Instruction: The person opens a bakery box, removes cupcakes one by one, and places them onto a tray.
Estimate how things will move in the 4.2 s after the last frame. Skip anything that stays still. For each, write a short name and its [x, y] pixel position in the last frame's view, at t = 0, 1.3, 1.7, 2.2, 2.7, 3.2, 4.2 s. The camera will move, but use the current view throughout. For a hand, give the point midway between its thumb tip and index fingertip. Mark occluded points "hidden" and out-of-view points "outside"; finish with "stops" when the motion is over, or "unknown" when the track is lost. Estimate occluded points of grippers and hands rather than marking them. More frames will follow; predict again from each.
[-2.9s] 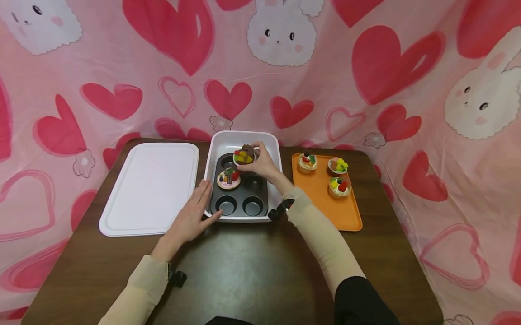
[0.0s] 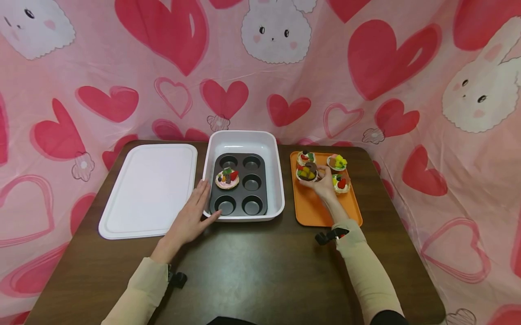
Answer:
right hand: [309, 173] [310, 178] [310, 180] [311, 179] [313, 180] [309, 174] [263, 177]

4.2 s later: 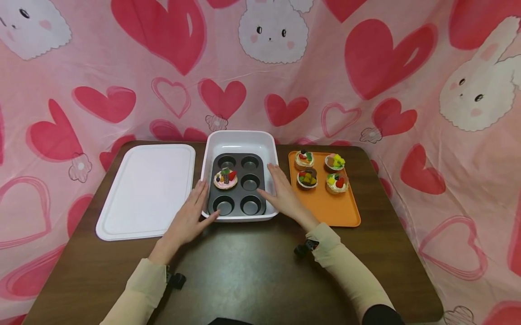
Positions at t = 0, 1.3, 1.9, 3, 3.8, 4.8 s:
pink frosted berry cupcake: [225, 179] [225, 179] [225, 179] [226, 178] [230, 171] [238, 169]
right hand: [262, 177] [225, 177] [224, 179] [224, 179] [227, 171] [239, 170]

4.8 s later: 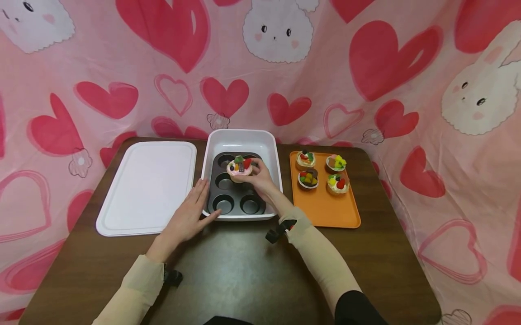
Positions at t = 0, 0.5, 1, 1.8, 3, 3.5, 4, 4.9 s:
pink frosted berry cupcake: [239, 168] [252, 173] [261, 179] [276, 180] [327, 196] [337, 204] [341, 205] [342, 206]
right hand: [241, 169] [255, 173] [264, 179] [278, 181] [328, 197] [339, 205] [343, 206] [348, 211]

